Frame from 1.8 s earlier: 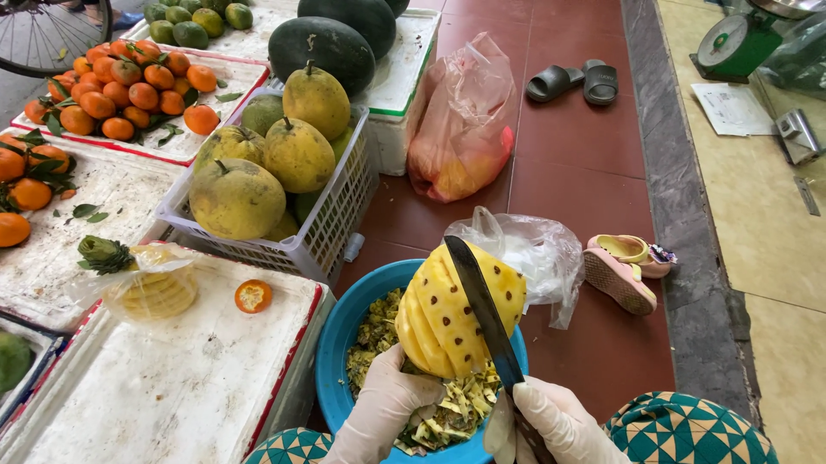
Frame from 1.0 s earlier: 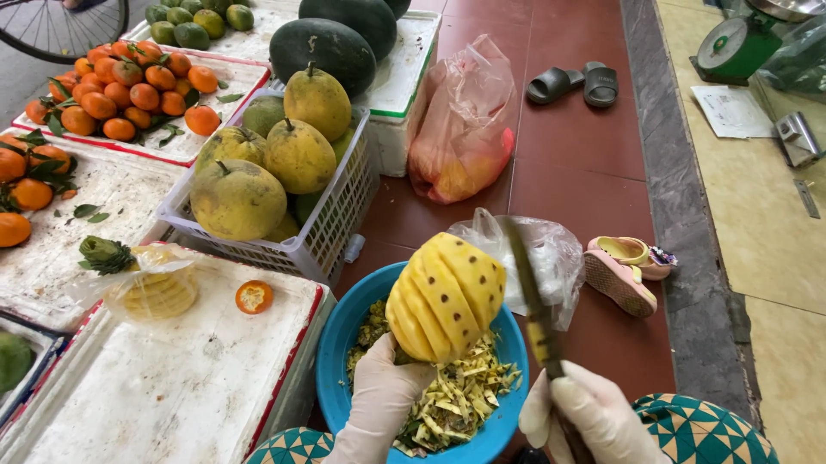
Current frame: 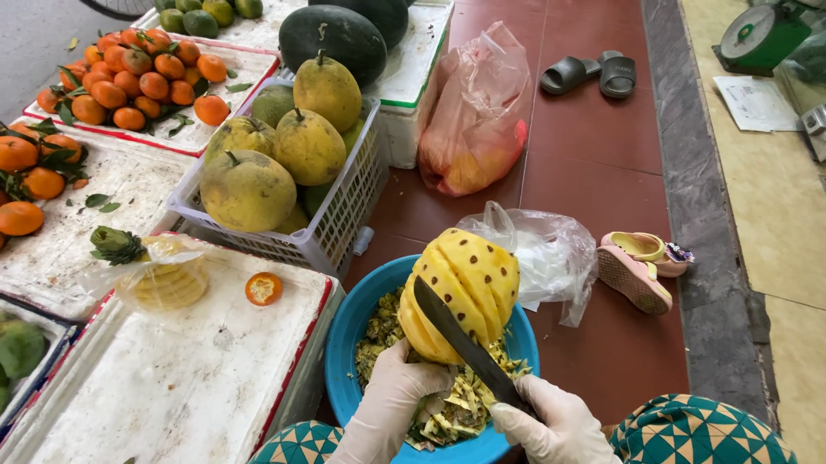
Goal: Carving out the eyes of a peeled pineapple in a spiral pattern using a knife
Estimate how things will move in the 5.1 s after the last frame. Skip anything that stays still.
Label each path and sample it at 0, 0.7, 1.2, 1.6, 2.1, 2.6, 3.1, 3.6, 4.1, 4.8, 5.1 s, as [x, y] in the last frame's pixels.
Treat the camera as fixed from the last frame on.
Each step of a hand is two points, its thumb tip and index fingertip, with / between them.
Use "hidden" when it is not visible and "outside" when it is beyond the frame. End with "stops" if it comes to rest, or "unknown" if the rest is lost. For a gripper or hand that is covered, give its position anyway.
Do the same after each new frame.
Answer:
peeled yellow pineapple: [460, 295] [460, 294] [462, 297] [465, 300] [479, 308] [458, 294] [463, 296] [470, 299] [473, 300] [468, 295] [468, 295]
black-bladed knife: [474, 352] [480, 339] [489, 339] [490, 337] [491, 328] [519, 372] [487, 349] [492, 341] [497, 342] [515, 329] [512, 330]
left hand: [449, 382]/[444, 356] [451, 367]/[443, 336] [453, 382]/[455, 361] [456, 384]/[451, 360] [458, 390]/[459, 365] [445, 367]/[444, 335] [447, 368]/[443, 334] [448, 358]/[444, 322] [448, 355]/[449, 320] [456, 351]/[443, 315] [454, 354]/[443, 317]
right hand: [495, 404]/[502, 414] [492, 392]/[506, 426] [523, 391]/[469, 383] [519, 388]/[500, 446] [510, 379]/[499, 443] [521, 406]/[523, 433] [510, 404]/[525, 425] [512, 398]/[521, 424] [518, 401]/[518, 426] [553, 380]/[507, 373] [544, 385]/[504, 376]

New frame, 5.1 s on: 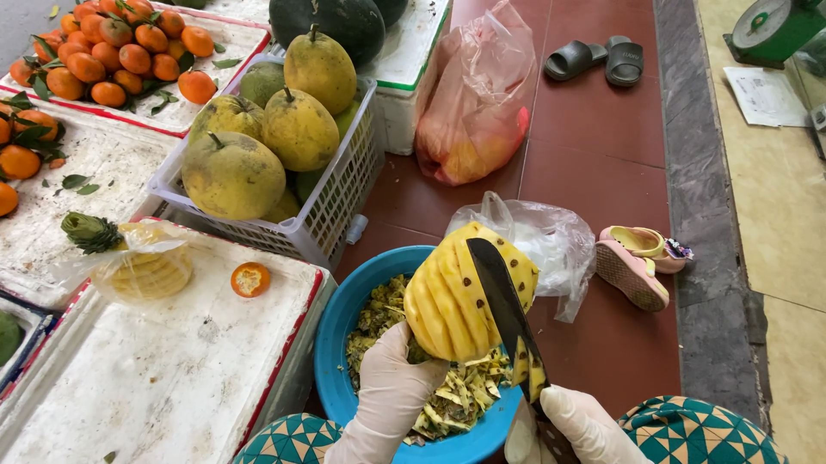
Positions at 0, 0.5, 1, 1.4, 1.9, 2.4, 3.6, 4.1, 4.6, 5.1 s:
peeled yellow pineapple: [469, 293] [480, 302] [485, 305] [458, 284] [459, 289] [461, 301] [486, 307] [471, 306] [484, 323] [476, 309]
black-bladed knife: [514, 330] [514, 313] [508, 293] [546, 317] [516, 339] [513, 355] [560, 387] [565, 355] [571, 312] [571, 297]
left hand: [453, 355]/[442, 314] [463, 355]/[456, 322] [452, 355]/[448, 325] [437, 344]/[426, 304] [453, 338]/[431, 299] [452, 352]/[430, 311] [472, 359]/[451, 313] [464, 362]/[449, 318] [471, 366]/[464, 330] [462, 355]/[449, 319]
right hand: [546, 389]/[504, 378] [544, 367]/[509, 429] [535, 336]/[504, 406] [563, 374]/[547, 416] [542, 404]/[545, 424] [551, 434]/[565, 449] [580, 436]/[562, 432] unknown

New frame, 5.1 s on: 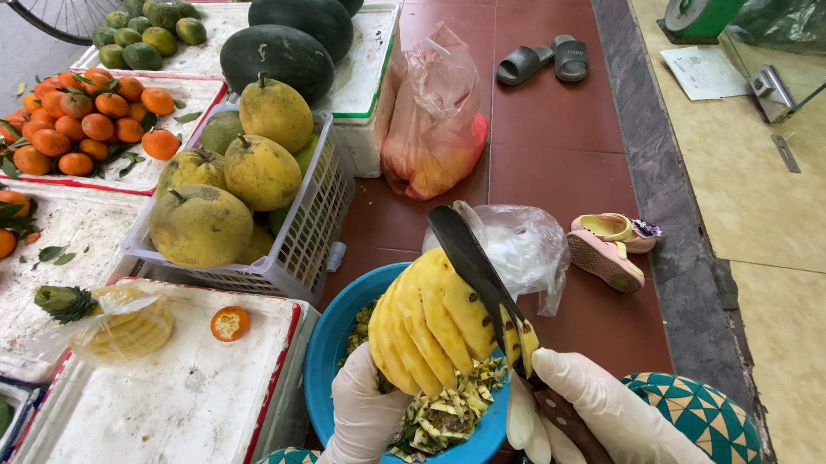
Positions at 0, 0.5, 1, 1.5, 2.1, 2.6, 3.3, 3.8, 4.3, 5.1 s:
peeled yellow pineapple: [435, 321] [441, 313] [424, 303] [416, 303] [436, 323] [439, 324] [420, 310] [436, 321] [411, 296] [414, 299]
black-bladed knife: [497, 300] [509, 289] [477, 343] [468, 340] [473, 341] [481, 327] [495, 323] [505, 319] [494, 384] [471, 350]
left hand: [427, 367]/[410, 335] [413, 361]/[402, 331] [432, 370]/[407, 331] [420, 357]/[389, 324] [429, 364]/[399, 324] [427, 366]/[401, 333] [422, 357]/[397, 322] [413, 365]/[401, 334] [411, 349]/[392, 322] [421, 376]/[407, 348]
right hand: [544, 352]/[531, 427] [552, 339]/[521, 423] [515, 411]/[515, 430] [505, 411]/[512, 419] [512, 405]/[522, 412] [524, 395]/[508, 417] unknown

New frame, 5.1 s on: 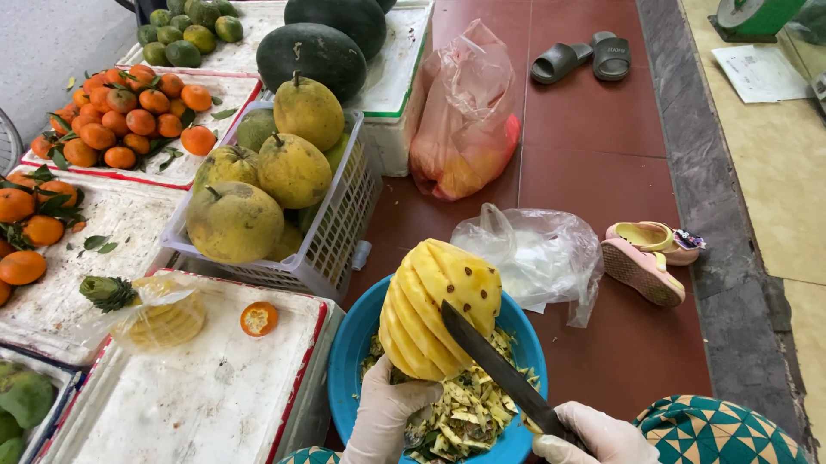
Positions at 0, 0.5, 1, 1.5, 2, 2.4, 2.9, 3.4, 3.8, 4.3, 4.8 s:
peeled yellow pineapple: [440, 309] [453, 319] [457, 321] [464, 326] [455, 316] [459, 320] [464, 318] [444, 311] [447, 314] [450, 314] [461, 323]
black-bladed knife: [497, 366] [491, 362] [490, 354] [493, 330] [512, 326] [508, 328] [540, 300] [500, 347] [495, 354] [491, 354] [492, 343]
left hand: [445, 390]/[430, 359] [450, 408]/[441, 366] [454, 402]/[442, 367] [458, 384]/[441, 353] [453, 407]/[448, 375] [448, 415]/[451, 372] [462, 382]/[445, 345] [448, 397]/[439, 373] [459, 403]/[454, 387] [461, 393]/[460, 370] [459, 414]/[461, 397]
right hand: [537, 431]/[541, 437] [531, 426]/[531, 421] [525, 414]/[526, 414] [519, 393]/[509, 407] [556, 391]/[507, 385] [544, 392]/[488, 386] [580, 370]/[541, 397] [542, 414]/[543, 421] [537, 421]/[542, 426] [534, 419]/[538, 422] [530, 408]/[521, 400]

